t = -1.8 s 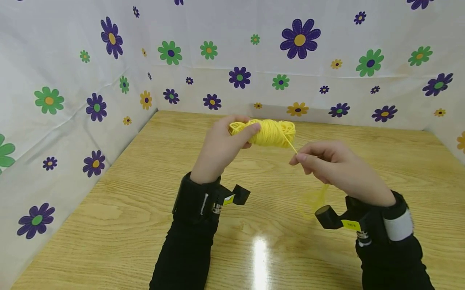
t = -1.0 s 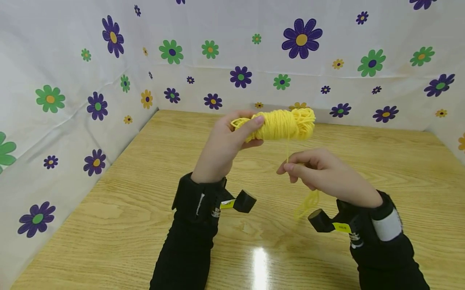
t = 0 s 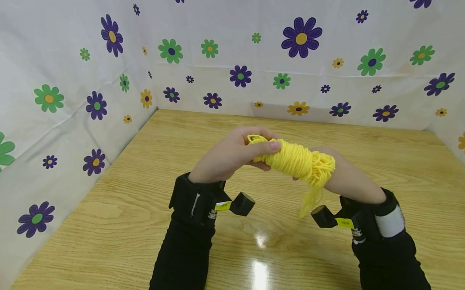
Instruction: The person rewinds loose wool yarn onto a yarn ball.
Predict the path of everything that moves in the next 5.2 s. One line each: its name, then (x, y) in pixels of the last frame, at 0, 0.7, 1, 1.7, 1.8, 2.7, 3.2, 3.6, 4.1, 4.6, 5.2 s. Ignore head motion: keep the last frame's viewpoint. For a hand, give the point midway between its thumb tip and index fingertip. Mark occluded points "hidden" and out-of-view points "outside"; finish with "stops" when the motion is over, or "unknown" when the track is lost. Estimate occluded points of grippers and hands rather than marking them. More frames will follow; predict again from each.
yellow yarn ball: (293, 160) (284, 179) (282, 176) (272, 151) (271, 147) (269, 121) (283, 131) (288, 157) (285, 177) (281, 175) (274, 162)
left hand: (271, 148) (269, 163) (268, 162) (256, 140) (254, 136) (248, 117) (259, 126) (265, 143) (268, 159) (266, 160) (260, 149)
right hand: (283, 169) (283, 169) (287, 165) (292, 157) (291, 157) (273, 172) (268, 170) (274, 166) (279, 169) (285, 162) (288, 157)

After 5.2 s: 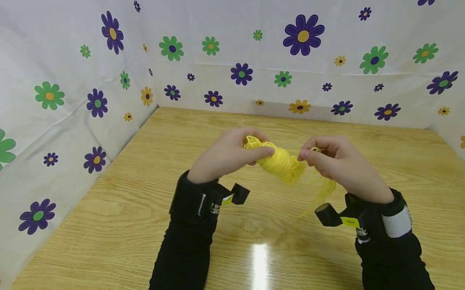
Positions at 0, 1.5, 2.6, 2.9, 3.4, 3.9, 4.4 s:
yellow yarn ball: (275, 160) (273, 121) (294, 165) (288, 181) (282, 181) (274, 162) (268, 141)
left hand: (261, 147) (252, 117) (272, 150) (270, 162) (269, 166) (261, 151) (251, 131)
right hand: (289, 156) (272, 171) (280, 170) (277, 170) (282, 167) (287, 158) (285, 154)

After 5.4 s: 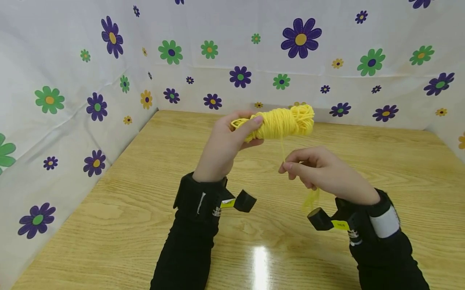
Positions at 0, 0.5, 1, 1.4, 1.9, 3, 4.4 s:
yellow yarn ball: (275, 124) (295, 161) (294, 181) (283, 170) (275, 147) (296, 165) (281, 164)
left hand: (253, 120) (271, 147) (275, 161) (270, 157) (261, 138) (271, 148) (267, 151)
right hand: (274, 168) (283, 163) (286, 163) (289, 158) (280, 158) unknown

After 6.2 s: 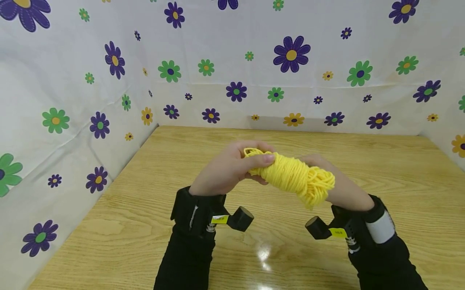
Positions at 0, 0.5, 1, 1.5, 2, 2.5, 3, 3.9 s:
yellow yarn ball: (289, 175) (283, 190) (275, 175) (273, 157) (272, 146) (280, 144) (290, 174) (277, 184)
left hand: (266, 159) (267, 172) (262, 163) (256, 147) (253, 139) (257, 138) (266, 159) (263, 169)
right hand: (277, 177) (279, 172) (281, 167) (275, 171) (269, 178) (266, 178) (278, 176) (285, 170)

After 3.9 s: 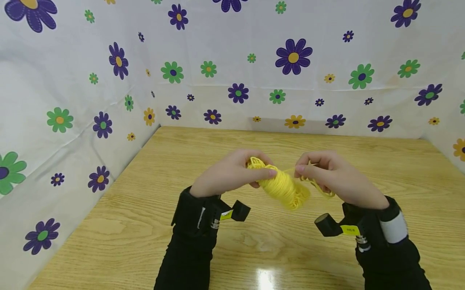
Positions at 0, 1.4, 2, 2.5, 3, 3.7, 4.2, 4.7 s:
yellow yarn ball: (278, 184) (278, 145) (287, 162) (286, 185) (283, 189) (275, 175) (273, 161) (273, 146)
left hand: (265, 170) (256, 138) (261, 151) (266, 167) (265, 172) (260, 162) (256, 150) (254, 138)
right hand: (287, 171) (270, 179) unknown

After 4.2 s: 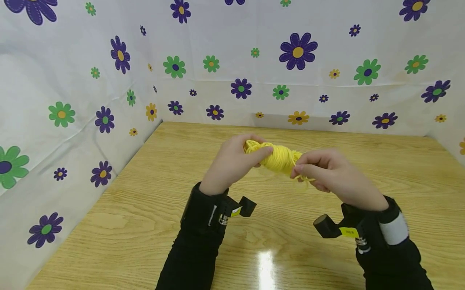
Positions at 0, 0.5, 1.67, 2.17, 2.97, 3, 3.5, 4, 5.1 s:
yellow yarn ball: (276, 158) (276, 143) (290, 167) (287, 187) (279, 170) (279, 169) (276, 147) (276, 138) (289, 167)
left hand: (260, 147) (258, 135) (266, 153) (267, 170) (263, 158) (263, 157) (258, 139) (255, 131) (266, 153)

